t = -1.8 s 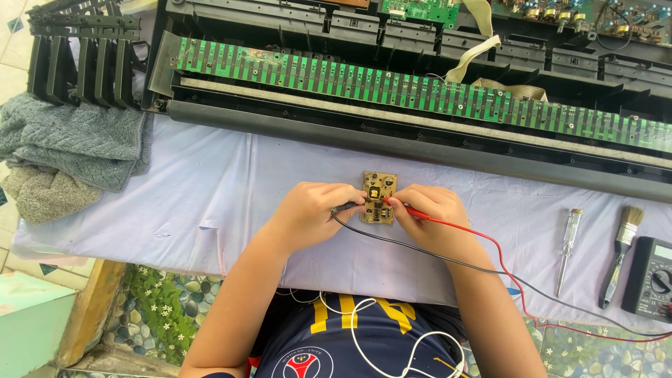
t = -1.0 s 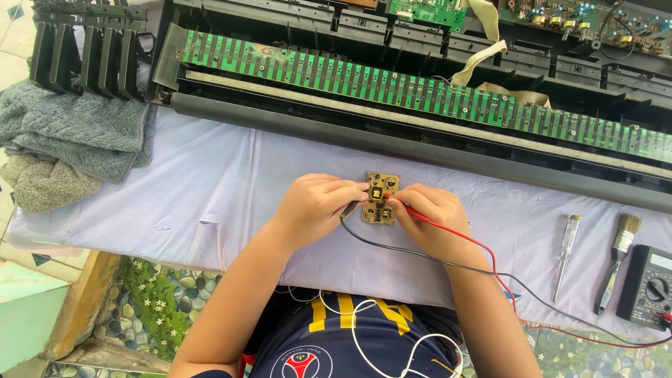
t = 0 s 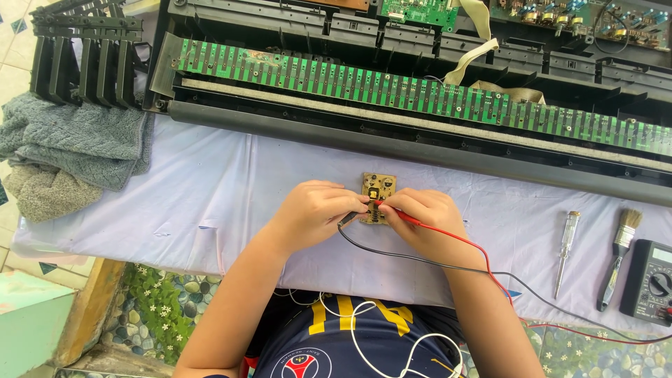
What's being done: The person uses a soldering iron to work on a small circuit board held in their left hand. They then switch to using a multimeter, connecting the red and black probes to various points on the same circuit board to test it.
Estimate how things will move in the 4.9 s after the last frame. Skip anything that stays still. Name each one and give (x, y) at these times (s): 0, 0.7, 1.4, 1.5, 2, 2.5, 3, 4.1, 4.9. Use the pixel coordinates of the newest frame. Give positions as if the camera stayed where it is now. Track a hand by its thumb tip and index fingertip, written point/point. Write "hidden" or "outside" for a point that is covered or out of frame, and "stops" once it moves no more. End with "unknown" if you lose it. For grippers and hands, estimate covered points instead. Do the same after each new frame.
red multimeter probe: (402, 215) (410, 184) (412, 183) (414, 184) (419, 194) (411, 209) (408, 209) (407, 209) (410, 203)
black multimeter probe: (351, 215) (356, 187) (358, 180) (354, 182) (359, 192) (367, 213) (367, 208) (368, 207) (365, 201)
left hand: (363, 210)/(360, 212) (366, 190)/(366, 185) (364, 184)/(366, 181) (363, 187)/(366, 183) (366, 199)/(365, 194) (366, 210)/(369, 206) (371, 211)/(372, 205) (370, 210)/(374, 204) (367, 205)/(372, 197)
right hand: (387, 204)/(386, 211) (398, 177)/(397, 187) (401, 172)/(397, 185) (403, 173)/(400, 186) (402, 183)/(401, 197) (395, 192)/(399, 209) (393, 193)/(396, 209) (393, 191)/(397, 210) (396, 190)/(399, 204)

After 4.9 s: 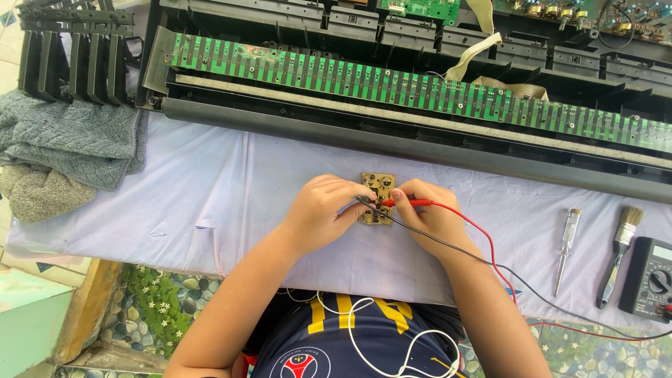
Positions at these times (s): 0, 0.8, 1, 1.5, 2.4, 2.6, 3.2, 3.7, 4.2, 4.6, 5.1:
red multimeter probe: (411, 203) (421, 206) (420, 206) (420, 202) (418, 201) (416, 201) (424, 198) stops
left hand: (368, 204)/(373, 197) (367, 201)/(365, 197) (366, 200)/(366, 197) (376, 212)/(377, 206) (373, 211)/(372, 209) (374, 212)/(371, 211) (376, 211)/(374, 209) stops
right hand: (397, 189)/(399, 204) (411, 189)/(412, 212) (407, 189)/(413, 213) (408, 185)/(412, 210) (406, 185)/(408, 210) (399, 188)/(404, 211) (410, 182)/(412, 205) (412, 181)/(412, 205) (410, 183)/(410, 207) (416, 178)/(416, 202) (415, 178)/(413, 202)

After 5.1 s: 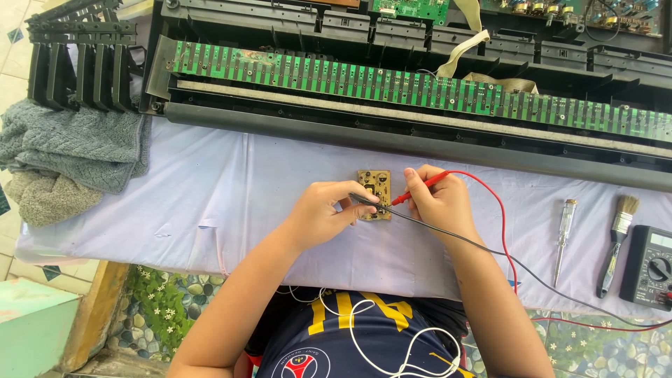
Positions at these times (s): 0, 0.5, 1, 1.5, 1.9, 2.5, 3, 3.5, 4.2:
red multimeter probe: (421, 187) (424, 186) (420, 203) (399, 220) stops
left hand: (372, 206)/(374, 202) (373, 202)/(372, 201) (372, 201)/(371, 196) (366, 201)/(364, 199) (362, 197)/(362, 194) (363, 198)/(361, 196) (365, 208)/(364, 205) (363, 208)/(363, 206) (361, 201)/(359, 199)
right hand: (410, 172)/(409, 196) (406, 180)/(405, 199) (399, 190)/(407, 216) (377, 209)/(386, 222) (373, 209)/(379, 216) (376, 205)/(383, 219) (370, 210)/(376, 220) (371, 208)/(377, 220) (374, 205)/(380, 218)

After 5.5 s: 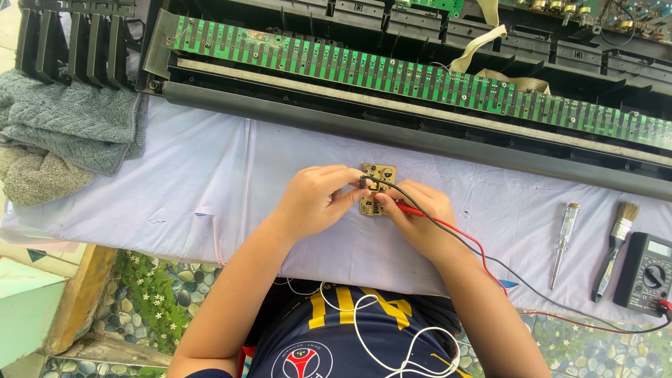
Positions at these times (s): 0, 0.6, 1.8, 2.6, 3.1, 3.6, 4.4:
red multimeter probe: (405, 208) (405, 214) (410, 213) (410, 214) (419, 191) (406, 188) (413, 172)
left hand: (366, 189)/(366, 186) (374, 200)/(371, 197) (376, 202)/(374, 195) (374, 196)/(371, 192) (358, 175)/(362, 174) (361, 174)/(364, 171) (366, 175)/(370, 173)
right hand: (383, 194)/(388, 206) (388, 195)/(408, 221) (394, 193)/(412, 220) (391, 197)/(399, 215) (406, 177)/(403, 177) (390, 180)/(382, 175) (397, 165)/(397, 174)

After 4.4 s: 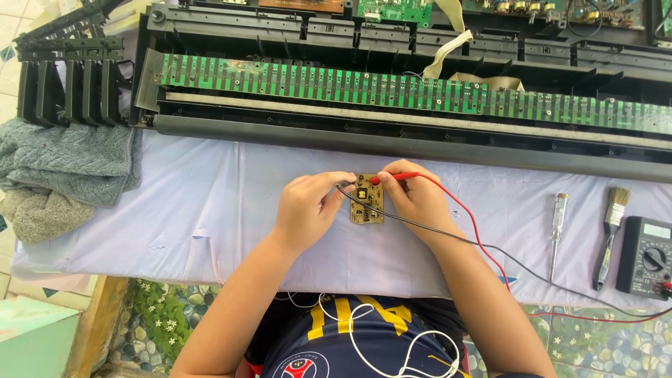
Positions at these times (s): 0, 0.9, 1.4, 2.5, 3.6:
right hand: (381, 172)/(383, 180) (388, 172)/(389, 182) (392, 164)/(391, 175) (385, 170)/(387, 182) (396, 168)/(395, 180)

